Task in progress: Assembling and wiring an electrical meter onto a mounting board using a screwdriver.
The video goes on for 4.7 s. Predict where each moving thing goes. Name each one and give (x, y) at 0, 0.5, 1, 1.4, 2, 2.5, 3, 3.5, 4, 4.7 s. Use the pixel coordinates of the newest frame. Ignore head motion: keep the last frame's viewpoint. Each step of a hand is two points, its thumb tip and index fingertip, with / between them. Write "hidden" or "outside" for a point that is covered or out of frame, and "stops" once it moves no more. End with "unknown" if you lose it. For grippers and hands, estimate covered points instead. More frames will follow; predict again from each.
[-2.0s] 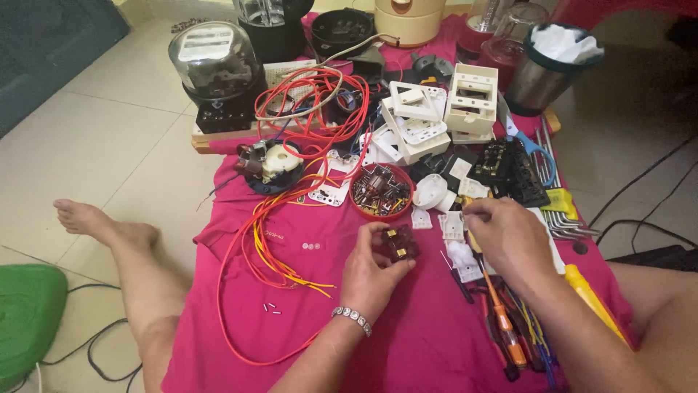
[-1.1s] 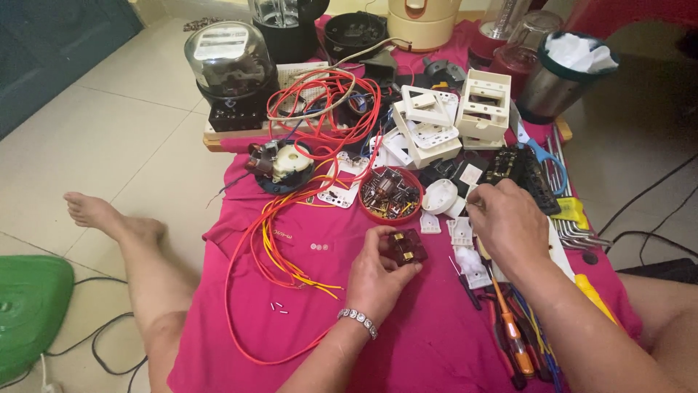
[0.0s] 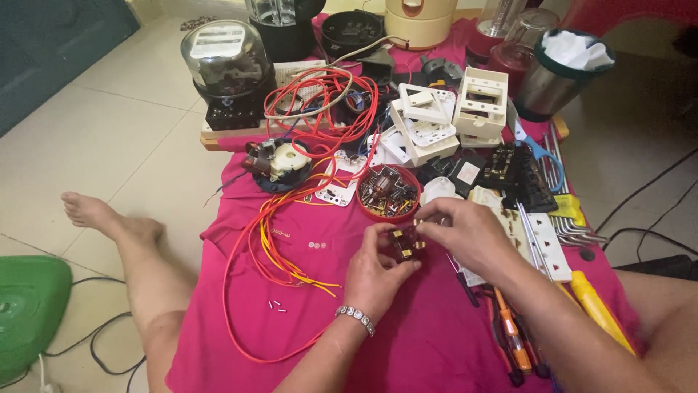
dark brown socket block with brass terminals: (402, 243) (403, 244) (402, 244) (400, 246) (401, 247) (402, 246) (402, 241) (417, 218) (419, 177) hidden
small brass contact piece: (418, 233) (414, 241) (413, 241) (411, 244) (423, 230) (415, 244) (411, 238) (425, 215) hidden hidden
small white plastic insert: (467, 242) (468, 233) (453, 225) (439, 229) (417, 234) (410, 242) (412, 236) (430, 213) (428, 166) hidden
left hand: (414, 269)/(392, 229) (416, 270)/(393, 231) (415, 269)/(391, 230) (410, 273)/(389, 232) (409, 274)/(390, 232) (409, 272)/(391, 231) (416, 264)/(393, 225) (427, 250)/(402, 201) (388, 226)/(366, 191) (246, 158)/(241, 152)
right hand: (425, 231)/(419, 223) (474, 243)/(471, 227) (458, 226)/(456, 222) (425, 249)/(421, 250) (424, 229)/(420, 237) (419, 246)/(418, 235) (410, 236)/(421, 224) (427, 219)/(429, 213) (422, 178)/(435, 167) (353, 140)/(357, 128)

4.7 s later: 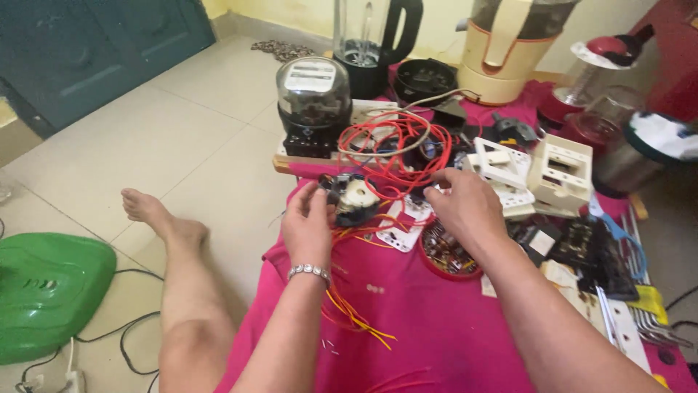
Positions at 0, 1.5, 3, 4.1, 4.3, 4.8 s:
electric meter on white perforated mounting board: (325, 122) (324, 122) (328, 103) (257, 81) (263, 91) (372, 207)
tangled coil of red wire with beige cord: (395, 146) (413, 127) (409, 125) (404, 123) (406, 164) (406, 164)
small motor with white gear on round dark base: (350, 200) (334, 194) stops
left hand: (322, 193)/(314, 185) (287, 162)/(277, 161) (280, 100)/(278, 132) (210, 100)/(221, 116) (207, 111)/(215, 126) (297, 240)/(292, 228)
right hand: (431, 194)/(433, 181) (372, 156)/(368, 160) (368, 160)/(365, 152) (372, 148)/(367, 134) (388, 96)/(387, 108) (466, 223)/(478, 211)

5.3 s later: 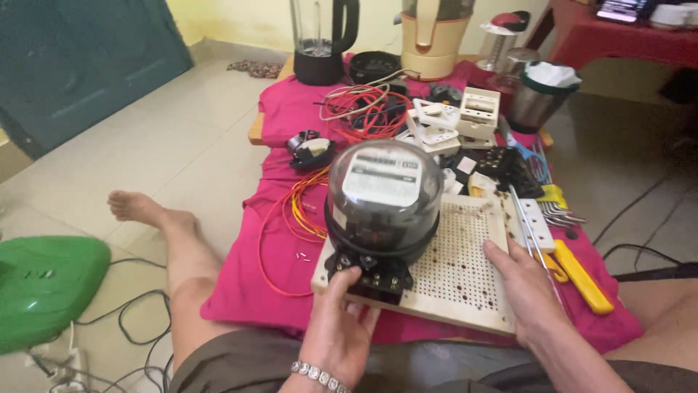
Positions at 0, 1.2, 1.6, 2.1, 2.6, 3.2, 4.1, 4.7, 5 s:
electric meter on white perforated mounting board: (406, 235) (391, 245) (389, 242) (391, 240) (383, 236) (384, 239) stops
left hand: (354, 274)/(349, 267) (349, 285)/(355, 295) (340, 289)/(349, 289) (335, 276)/(359, 274) (324, 277)/(349, 274) stops
right hand: (490, 249)/(498, 241) (465, 251)/(483, 248) (466, 253)/(478, 244) (481, 239)/(466, 243) (485, 231)/(480, 214) (480, 220)/(489, 228) (501, 190)/(503, 200) (487, 213)/(481, 206) (496, 240)/(480, 226)

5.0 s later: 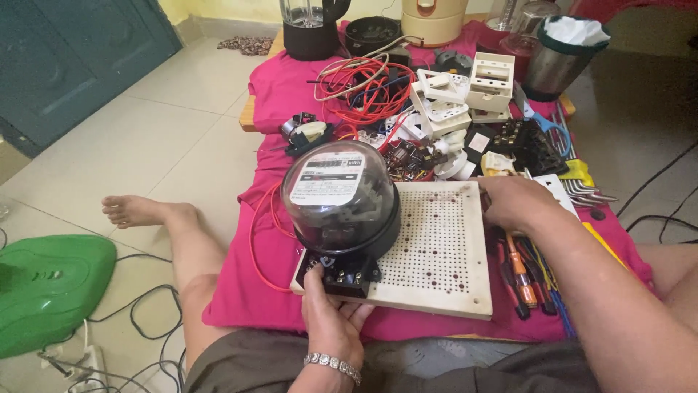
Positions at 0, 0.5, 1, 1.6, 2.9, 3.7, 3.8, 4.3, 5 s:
left hand: (313, 269)/(338, 264) (313, 270)/(336, 266) (311, 269)/(334, 265) (309, 269)/(333, 264) (318, 270)/(327, 273) (337, 267)/(350, 284) (334, 269)/(351, 284) (326, 270)/(343, 282) (335, 268)/(354, 286)
right hand: (495, 217)/(479, 203) (481, 208)/(470, 197) (487, 199)/(485, 197) (487, 210)/(486, 206) (451, 198)/(461, 206) (492, 221)/(483, 222) (492, 240)/(489, 239) (494, 245)/(488, 242) (516, 234)/(509, 238)

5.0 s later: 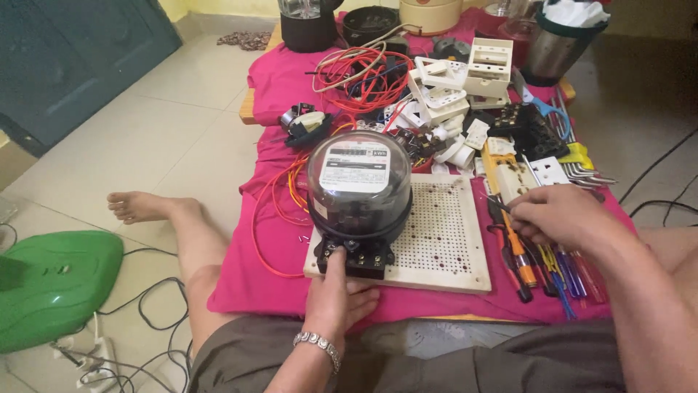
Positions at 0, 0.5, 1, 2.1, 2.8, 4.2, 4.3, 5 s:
left hand: (339, 248)/(358, 267) (338, 250)/(353, 270) (338, 259)/(334, 306) (307, 260)/(319, 262) (307, 244)/(311, 231) (311, 221)/(311, 206) (309, 222)/(311, 207) (310, 224)/(308, 212)
right hand: (517, 214)/(511, 218) (472, 197)/(491, 205) (457, 221)/(473, 204) (450, 219)/(475, 211) (450, 224)/(472, 207) (465, 222)/(472, 204) (465, 223)/(471, 206) (552, 234)/(570, 236)

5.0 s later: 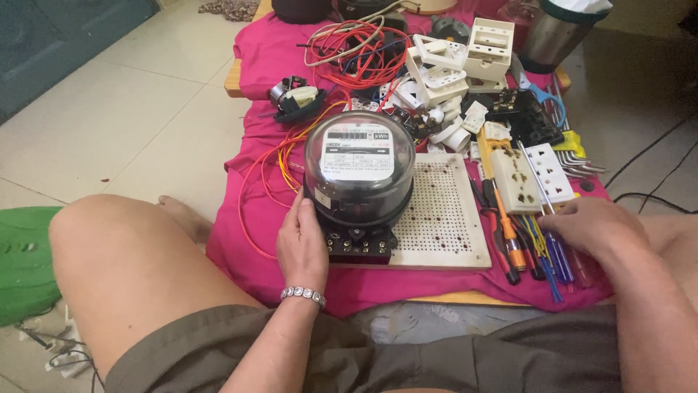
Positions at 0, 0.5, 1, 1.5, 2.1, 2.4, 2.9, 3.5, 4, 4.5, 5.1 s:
long screwdriver with translucent red handle: (567, 242) (566, 199) (520, 146) (455, 114) (396, 117) (396, 122) (370, 131) (344, 105) (295, 51) (317, 85) (321, 87)
left hand: (306, 204)/(302, 191) (285, 209)/(310, 194) (310, 214)/(298, 195) (345, 236)/(346, 229) (351, 241)/(352, 229) (351, 240)/(352, 229) (355, 240)/(354, 228) (358, 236)/(352, 236) (359, 239)/(350, 236) (359, 237)/(348, 238) (361, 239)/(350, 241)
right hand: (545, 219)/(562, 221) (554, 175)/(557, 158) (506, 154)/(485, 150) (435, 126)/(424, 149) (382, 130)/(370, 151) (383, 134)/(372, 154) (358, 152)/(351, 164) (313, 54)/(325, 19) outside/(325, 89) outside/(319, 63) outside/(326, 45)

